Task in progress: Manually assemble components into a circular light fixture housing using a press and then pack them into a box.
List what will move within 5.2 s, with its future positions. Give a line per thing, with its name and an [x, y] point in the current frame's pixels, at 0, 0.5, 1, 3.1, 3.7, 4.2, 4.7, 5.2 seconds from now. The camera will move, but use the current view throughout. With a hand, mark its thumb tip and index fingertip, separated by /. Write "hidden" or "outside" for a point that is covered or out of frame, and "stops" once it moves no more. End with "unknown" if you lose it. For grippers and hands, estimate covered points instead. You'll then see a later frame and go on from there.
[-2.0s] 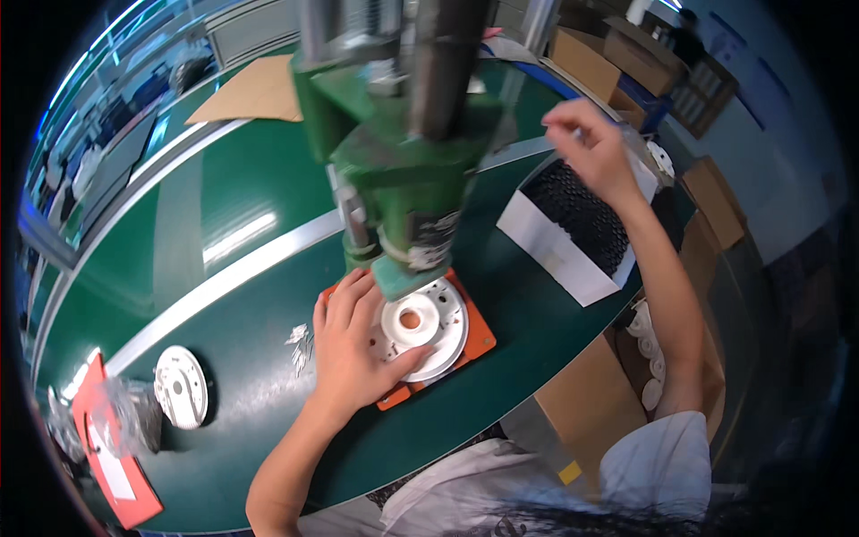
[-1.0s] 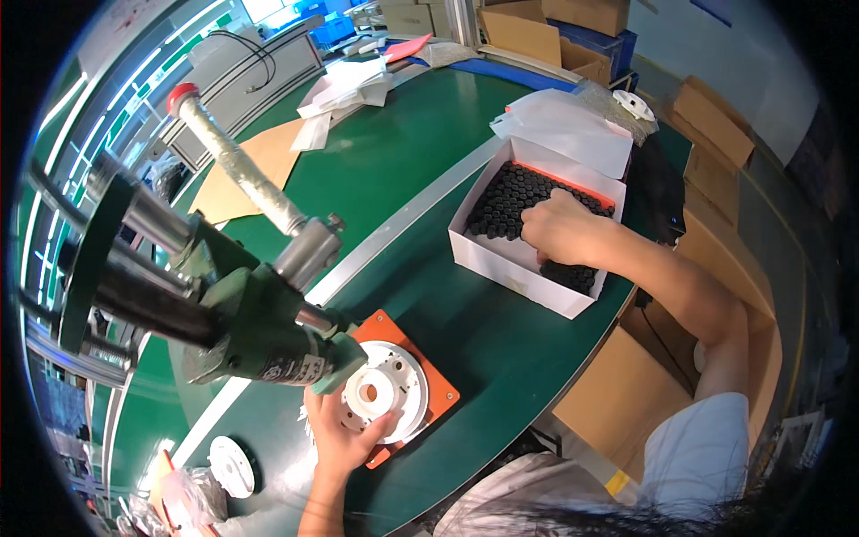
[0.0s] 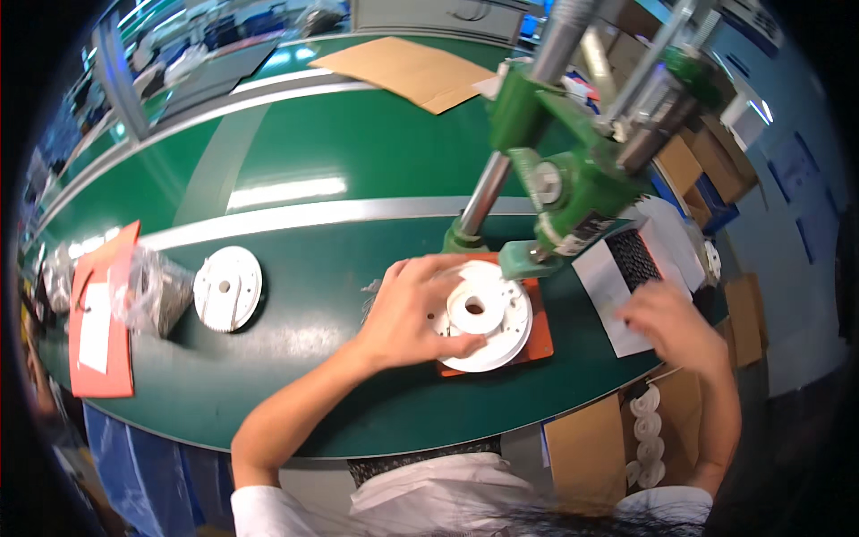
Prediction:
white round plastic housing: [481, 314] [457, 313] [466, 331] [298, 329] [320, 282] [304, 178] stops
white round plastic housing: [228, 289] [228, 289] [228, 289] [228, 289] [228, 289] [228, 289] [228, 289] [247, 300]
small black cylindrical part: hidden [509, 355] [550, 383] [310, 302] [325, 248] [302, 157] stops
left hand: [475, 343]/[469, 285] [484, 343]/[467, 279] [479, 348]/[470, 297] [330, 355]/[313, 303] [331, 302]/[299, 256] [334, 276]/[325, 264] [253, 267]/[218, 240] [234, 299]/[247, 272]
right hand: [635, 329]/[626, 319] [526, 357]/[515, 345] [554, 386]/[554, 373] [346, 301]/[336, 280] [347, 267]/[350, 264] [353, 315]/[358, 310] [360, 290]/[361, 287] [374, 297]/[372, 291]

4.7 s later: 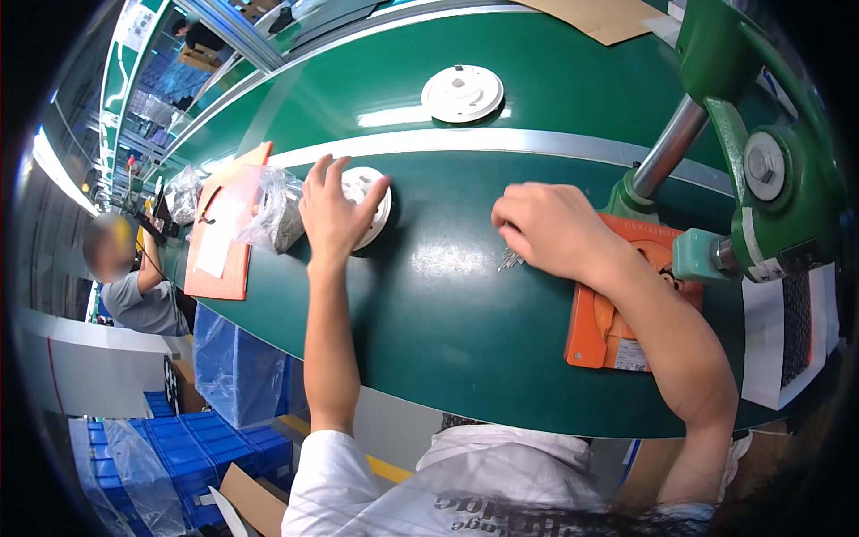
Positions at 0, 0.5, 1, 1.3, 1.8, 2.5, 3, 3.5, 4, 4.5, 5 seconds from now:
white round plastic housing: [360, 208] [374, 223] [470, 307] [484, 349] stops
thin metal pin: hidden hidden hidden hidden hidden [482, 267] [483, 263] [488, 213] [483, 231] [481, 239] [486, 243]
left hand: [390, 187]/[352, 158] [356, 222]/[380, 193] [457, 268]/[469, 267] [474, 294]/[465, 280] [473, 379]/[506, 340] [484, 277]/[466, 272] [484, 277]/[475, 272] [493, 264]/[490, 259] [459, 259]/[449, 257] [476, 245]/[470, 247] [490, 261]/[485, 254]
right hand: [507, 232]/[508, 228] [521, 242]/[521, 234] [523, 247]/[528, 237] [521, 247]/[527, 240] [516, 233]/[523, 228] [492, 265]/[484, 256] [490, 264]/[484, 255] [498, 204]/[485, 202] [496, 229]/[484, 217] [489, 242]/[481, 230] [493, 243]/[489, 234]

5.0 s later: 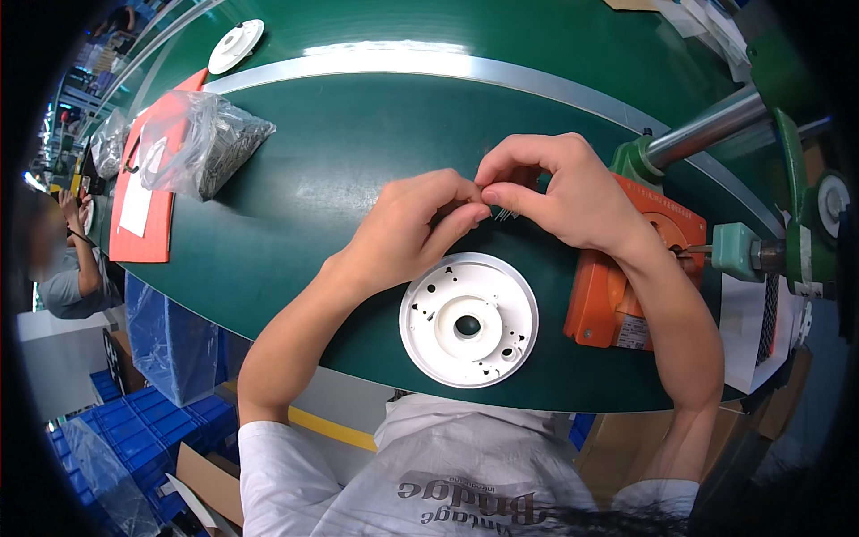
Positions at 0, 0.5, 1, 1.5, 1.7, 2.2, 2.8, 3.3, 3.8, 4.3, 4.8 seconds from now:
white round plastic housing: [468, 320] [468, 320] [468, 320] [457, 310] [446, 285] [444, 285] [444, 285] [436, 284] [439, 284] stops
thin metal pin: [481, 193] [488, 198] [484, 175] [494, 190] [495, 236] [485, 272] [490, 279] [470, 223] [467, 211] [470, 226] [472, 241]
left hand: [481, 215]/[474, 205] [481, 209]/[478, 202] [445, 272]/[462, 280] [453, 304]/[444, 276] [438, 278]/[425, 251] [440, 277]/[422, 246] [438, 268]/[428, 244] [455, 236]/[465, 181] [459, 231]/[451, 182] [459, 212]/[435, 208] [446, 209]/[418, 205]
right hand: [490, 193]/[485, 182] [496, 195]/[487, 184] [494, 171]/[492, 167] [500, 198]/[503, 195] [504, 228]/[504, 224] [500, 268]/[506, 262] [498, 279]/[494, 267] [484, 232]/[485, 220] [483, 215]/[476, 207] [476, 223]/[474, 214] [485, 241]/[493, 231]

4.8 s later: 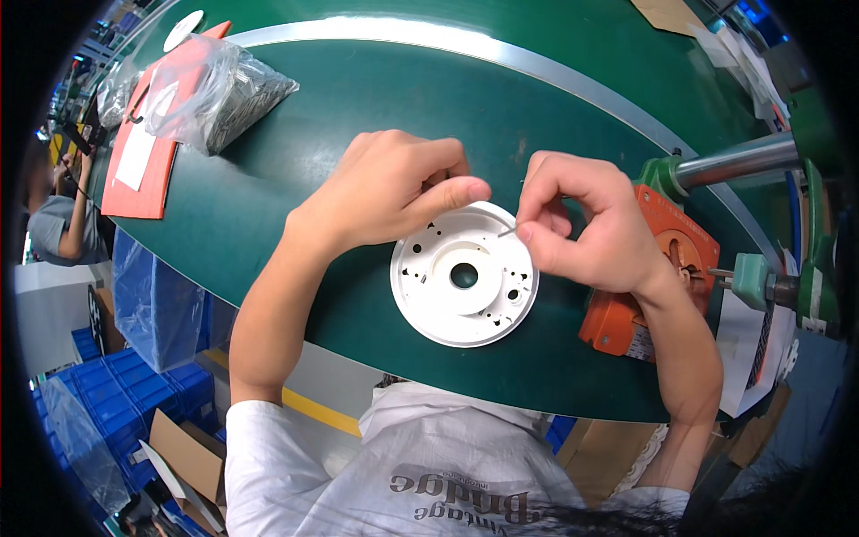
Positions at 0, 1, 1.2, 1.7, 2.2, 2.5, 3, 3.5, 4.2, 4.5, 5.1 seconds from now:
white round plastic housing: [464, 273] [466, 290] [465, 289] [483, 279] [486, 279] [488, 227] [641, 293] [654, 293] [661, 290] [662, 293] [668, 297]
left hand: [481, 196]/[446, 188] [460, 232]/[410, 220] [461, 231]/[411, 219] [463, 228]/[422, 216] [468, 322]/[491, 231] [493, 285]/[504, 189] [623, 321]/[662, 258] [630, 323]/[684, 262] [647, 316]/[672, 251] [650, 318]/[666, 254] [654, 311]/[670, 257]
right hand: [521, 235]/[530, 225] [502, 281]/[509, 271] [503, 279]/[509, 271] [509, 257]/[502, 246] [489, 429]/[494, 428] [465, 395]/[475, 389] [454, 386]/[461, 378] [463, 385]/[474, 377] unknown

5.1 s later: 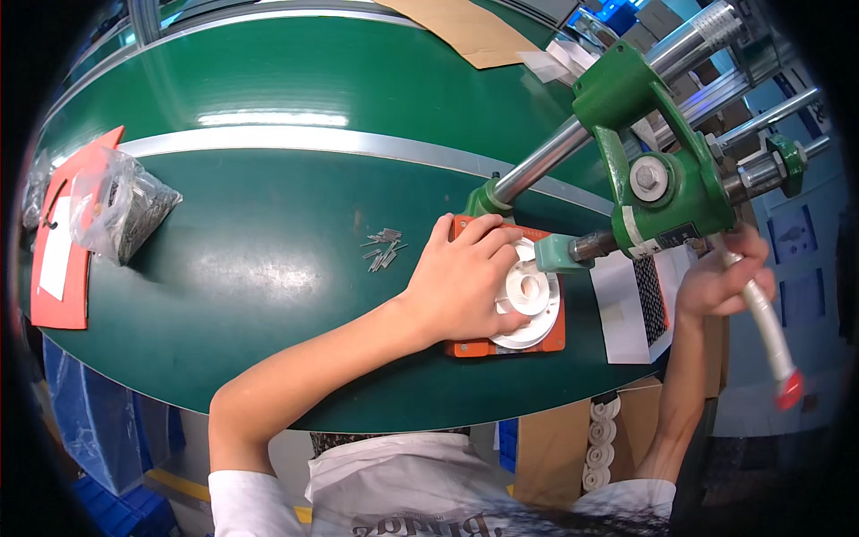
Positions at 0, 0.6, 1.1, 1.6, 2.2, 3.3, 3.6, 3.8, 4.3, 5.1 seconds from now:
white round plastic housing: [521, 294] [523, 293] [523, 292] [514, 293] [501, 295] [491, 292] [499, 291] [500, 292] [453, 338] [319, 269]
press lever with red tip: [758, 309] [632, 301] [627, 295] [750, 141] [665, 43] stops
small black cylindrical part: hidden hidden hidden hidden hidden hidden [663, 286] [667, 294] [611, 331] [354, 245]
left hand: [513, 310]/[509, 262] [513, 313]/[510, 258] [514, 313]/[510, 259] [510, 317]/[506, 261] [485, 321]/[494, 256] [474, 317]/[490, 251] [496, 317]/[498, 253] [502, 316]/[493, 259] [438, 374]/[450, 300] [302, 292]/[295, 237]
right hand: [745, 256]/[760, 262] [789, 397]/[819, 385] [618, 274]/[656, 234] [779, 205]/[762, 145] [643, 288]/[645, 286] [615, 311]/[619, 314] [658, 292]/[658, 284] [662, 300]/[661, 286] [606, 339]/[595, 321] [366, 251]/[363, 233]

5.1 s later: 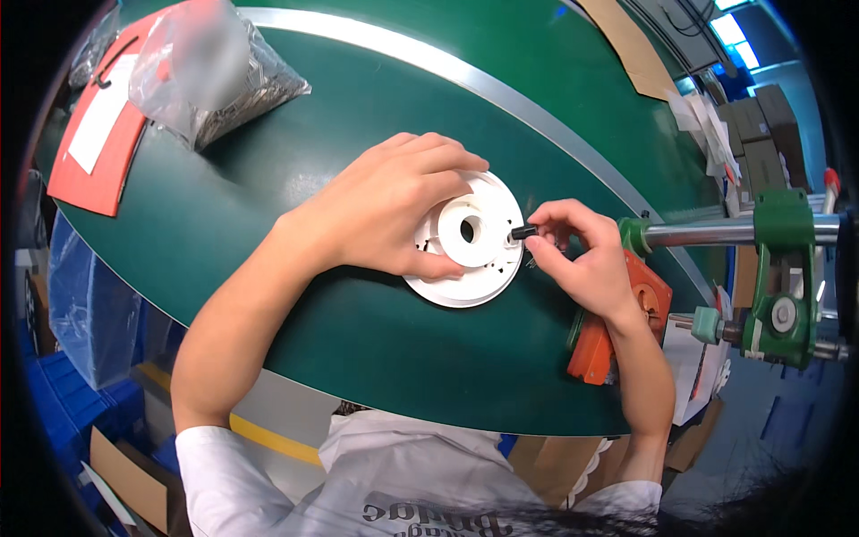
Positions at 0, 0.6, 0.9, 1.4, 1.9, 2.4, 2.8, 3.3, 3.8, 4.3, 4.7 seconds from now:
white round plastic housing: [462, 238] [462, 240] [462, 241] [567, 57] [567, 57] [567, 57] hidden hidden hidden hidden hidden
small black cylindrical part: [522, 232] [518, 241] [517, 242] [523, 140] hidden hidden hidden hidden hidden hidden hidden
right hand: [531, 243]/[533, 223] [524, 254]/[528, 235] [518, 254]/[524, 236] [523, 248]/[525, 225] [479, 279]/[487, 272] [634, 434]/[640, 429] [509, 482]/[506, 483] [547, 461]/[546, 460] [556, 488]/[549, 488] [530, 485]/[521, 491] [533, 475]/[529, 478]

